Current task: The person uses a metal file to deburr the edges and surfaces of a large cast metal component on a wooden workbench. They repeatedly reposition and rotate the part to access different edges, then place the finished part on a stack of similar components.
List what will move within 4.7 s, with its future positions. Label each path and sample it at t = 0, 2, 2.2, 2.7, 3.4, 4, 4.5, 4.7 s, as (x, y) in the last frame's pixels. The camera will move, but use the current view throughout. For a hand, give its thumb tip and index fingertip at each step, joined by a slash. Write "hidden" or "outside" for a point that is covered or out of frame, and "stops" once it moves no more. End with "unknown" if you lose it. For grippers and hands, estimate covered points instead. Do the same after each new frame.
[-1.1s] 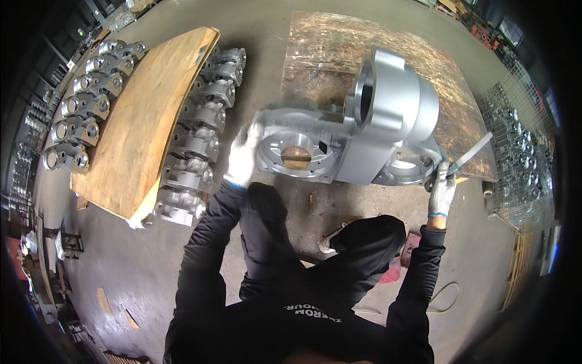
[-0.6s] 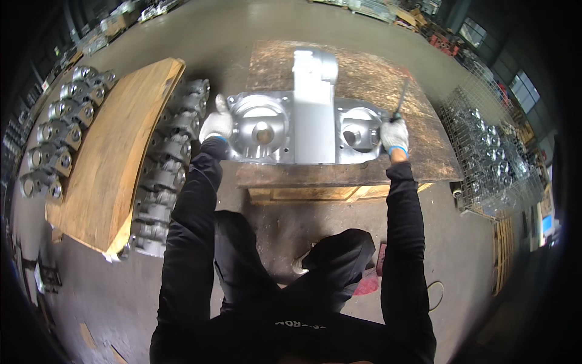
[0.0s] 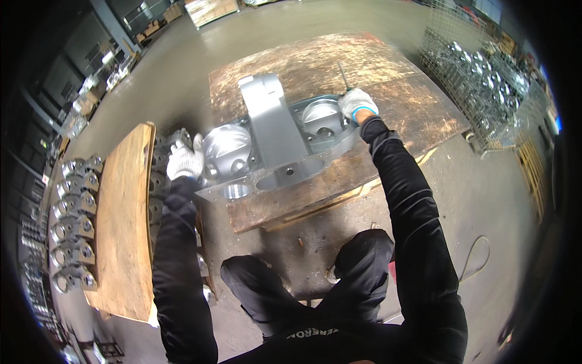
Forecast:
large silver cast metal housing: (277, 146) (283, 172) (283, 170) (280, 171) (278, 172) (272, 162) (270, 167) (279, 177)
metal file with green handle: (346, 83) (360, 155) (357, 157) (344, 160) hidden hidden hidden hidden
left hand: (196, 134)/(181, 135) (257, 203)/(241, 198) (256, 204)/(240, 199) (251, 203)/(238, 199) (259, 201)/(243, 197) (266, 187)/(255, 173) (270, 185)/(257, 175) (251, 191)/(242, 183)
right hand: (341, 98)/(346, 100) (368, 157)/(376, 153) (369, 165)/(375, 167) (356, 164)/(359, 162) (348, 154)/(350, 146) (256, 183)/(252, 171) (279, 164)/(273, 151) (363, 154)/(355, 140)

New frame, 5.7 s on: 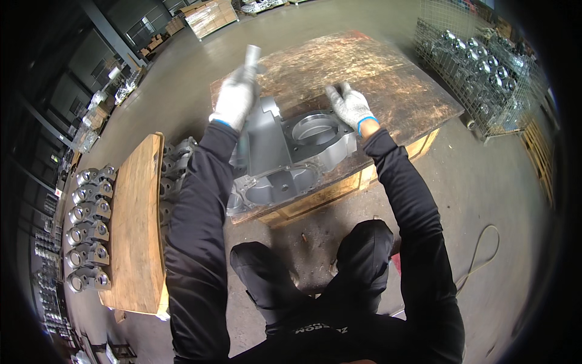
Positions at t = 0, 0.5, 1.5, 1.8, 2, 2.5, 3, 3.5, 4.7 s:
large silver cast metal housing: (270, 155) (265, 159) (278, 165) (283, 165) (281, 164) (280, 165) (281, 168) (275, 162) (272, 153)
metal file with green handle: (248, 73) (275, 144) (300, 110) (318, 106) (320, 104) (307, 105) (329, 104) (305, 42) (356, 137)
left hand: (255, 76)/(265, 74) (313, 131)/(308, 132) (308, 144)/(307, 145) (326, 142)/(325, 143) (336, 133)/(336, 134) (305, 143)/(305, 142) (350, 136)/(357, 134) (301, 44)/(322, 46) (246, 170)/(232, 161)
right hand: (324, 91)/(334, 93) (343, 118)/(343, 110) (354, 124)/(349, 115) (354, 123)/(349, 115) (354, 122)/(348, 113) (349, 120)/(345, 114) (349, 127)/(348, 118) (321, 116)/(329, 87) (354, 160)/(362, 141)

